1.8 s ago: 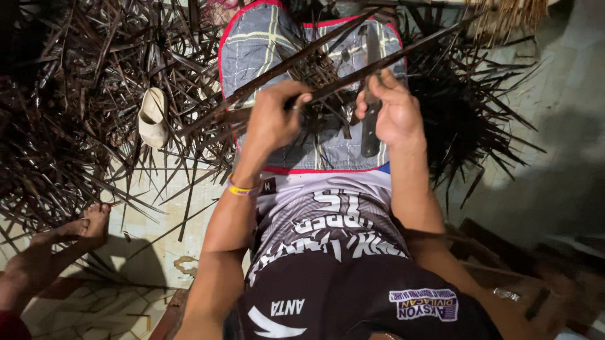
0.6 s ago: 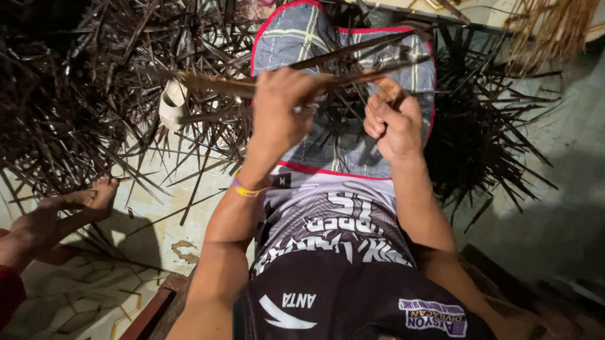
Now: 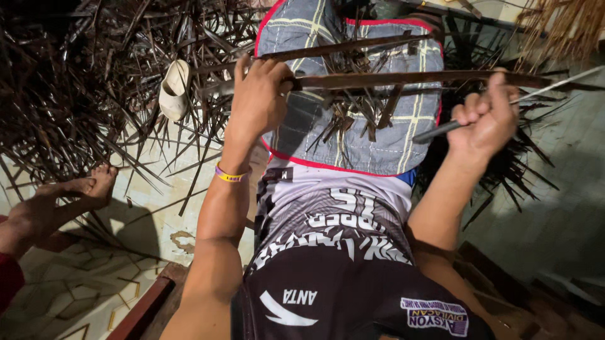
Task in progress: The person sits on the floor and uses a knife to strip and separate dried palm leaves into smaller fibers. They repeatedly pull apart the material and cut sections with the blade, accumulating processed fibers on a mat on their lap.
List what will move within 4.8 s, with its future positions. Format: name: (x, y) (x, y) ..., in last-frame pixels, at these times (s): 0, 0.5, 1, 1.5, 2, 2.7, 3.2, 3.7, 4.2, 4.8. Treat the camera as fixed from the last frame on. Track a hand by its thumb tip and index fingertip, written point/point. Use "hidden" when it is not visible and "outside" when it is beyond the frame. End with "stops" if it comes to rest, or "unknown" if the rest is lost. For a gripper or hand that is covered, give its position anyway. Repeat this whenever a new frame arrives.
black-handled knife: (501, 106) (513, 122) (375, 103) (367, 105) (361, 99) (380, 95) (373, 93) (392, 89) (386, 89) (384, 86)
dried palm leaf with thin midrib: (397, 78) (425, 79) (405, 27) (470, 32) (484, 42) (470, 32) (503, 47) (458, 35) (440, 41) (418, 48)
left hand: (286, 83)/(288, 82) (299, 91)/(303, 71) (329, 66)/(335, 71) (344, 78)/(352, 93) (342, 96)/(346, 89) (331, 88)/(335, 92) (356, 71)/(360, 65) (362, 72)/(365, 81) (350, 79)/(350, 92) (355, 64)/(359, 70)
right hand: (497, 77)/(495, 98) (542, 87)/(540, 85) (374, 104)/(364, 110) (365, 91)/(356, 105) (363, 88)/(361, 101) (381, 79)/(380, 92) (376, 80)/(370, 100) (394, 73)/(385, 101) (384, 80)/(385, 90) (388, 74)/(384, 77)

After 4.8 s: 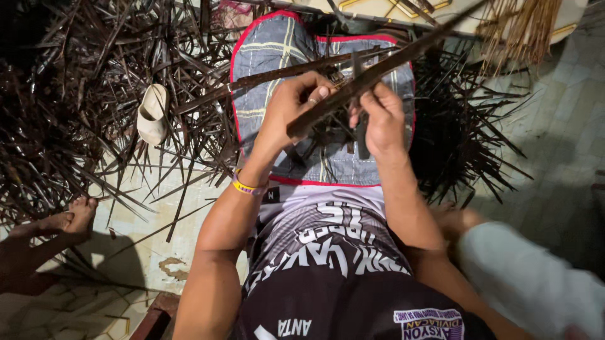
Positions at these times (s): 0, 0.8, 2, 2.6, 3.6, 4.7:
black-handled knife: (359, 102) (364, 105) (367, 106) (384, 103) (421, 101) (409, 106)
dried palm leaf with thin midrib: (388, 66) (413, 62) (371, 84) (359, 88) (359, 105) (353, 94)
left hand: (329, 86)/(334, 91) (328, 96)/(328, 95) (355, 89)/(355, 87) (314, 97)/(314, 101) (298, 115)/(307, 105) (133, 61)/(106, 52)
right hand: (362, 91)/(358, 93) (365, 95)/(364, 101) (371, 91)/(365, 94) (390, 87)/(388, 82) (430, 78)/(426, 63) (414, 89)/(409, 75)

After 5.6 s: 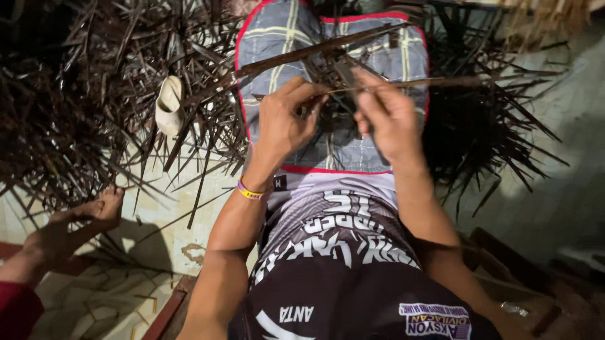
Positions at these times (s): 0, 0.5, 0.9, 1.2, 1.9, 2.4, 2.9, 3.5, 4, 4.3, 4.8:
black-handled knife: (357, 96) (353, 107) (367, 108) (395, 100) (382, 108) (393, 105) (379, 111) (380, 115) (396, 111) (395, 105) (389, 110)
dried palm leaf with thin midrib: (402, 85) (389, 70) (400, 72) (398, 74) (405, 78) (395, 83) (395, 76) (395, 86) (389, 87) (403, 77) (402, 75)
left hand: (329, 99)/(331, 95) (335, 100)/(337, 99) (333, 105)/(338, 106) (323, 109)/(327, 107) (337, 115)/(342, 102) (343, 102)/(346, 117) (345, 99)/(344, 101) (328, 110)/(334, 106) (323, 111)/(333, 109) (333, 99)/(342, 100) (344, 101)/(348, 102)
right hand: (363, 94)/(358, 75) (353, 102)/(351, 76) (368, 99)/(364, 84) (402, 88)/(402, 68) (385, 100)/(384, 85) (398, 97)/(394, 73) (382, 100)/(381, 80) (381, 103)/(377, 78) (401, 100)/(401, 77) (401, 97)/(402, 73) (393, 103)/(392, 76)

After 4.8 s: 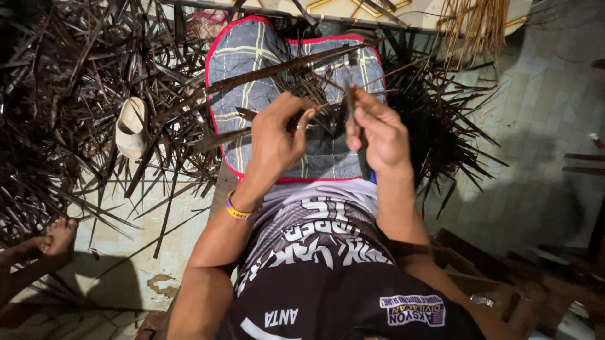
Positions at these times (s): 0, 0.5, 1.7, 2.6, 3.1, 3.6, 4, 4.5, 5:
black-handled knife: (354, 118) (371, 110) (433, 107) (322, 117) (332, 123) (332, 123) (346, 116) (379, 119) (408, 110)
dried palm leaf with thin midrib: (364, 86) (361, 99) (339, 103) (356, 102) (361, 99) (358, 100) (359, 99) (367, 99) (350, 103)
left hand: (314, 110)/(318, 111) (308, 120)/(310, 120) (217, 113)/(219, 113) (296, 125)/(299, 128) (300, 129)/(304, 135) (299, 130)/(302, 140) (298, 128)/(299, 127) (303, 126)/(306, 131) (260, 134)/(262, 139)
right hand: (357, 112)/(354, 88) (376, 103)/(371, 73) (446, 85)/(453, 56) (331, 121)/(321, 98) (336, 122)/(328, 104) (335, 122)/(331, 109) (348, 111)/(343, 98) (380, 101)/(378, 85) (413, 95)/(408, 75)

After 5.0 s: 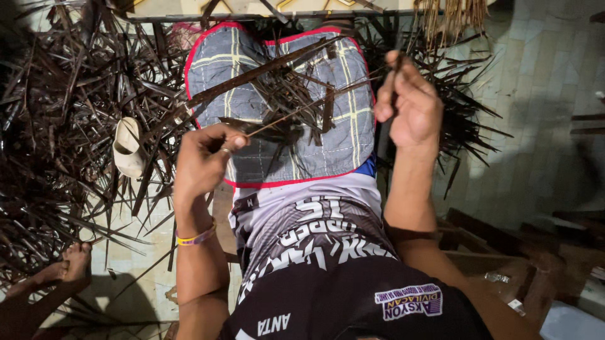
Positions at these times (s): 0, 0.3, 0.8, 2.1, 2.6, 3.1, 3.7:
black-handled knife: (392, 94) (440, 79) (310, 113) (318, 145) (298, 169) (332, 98) (312, 118)
dried palm leaf with thin midrib: (331, 95) (304, 102) (329, 94) (327, 101) (326, 101) (335, 67) (338, 93)
left hand: (244, 139)/(247, 143) (235, 126)/(240, 134) (282, 118)/(283, 134) (37, 162)/outside (137, 138)/(155, 134) (266, 119)/(273, 140) (275, 112)/(286, 97)
right hand: (395, 78)/(388, 58) (456, 60)/(459, 33) (315, 110)/(306, 93) (314, 129)/(297, 123) (292, 156)/(273, 117) (336, 80)/(333, 60) (322, 122)/(315, 107)

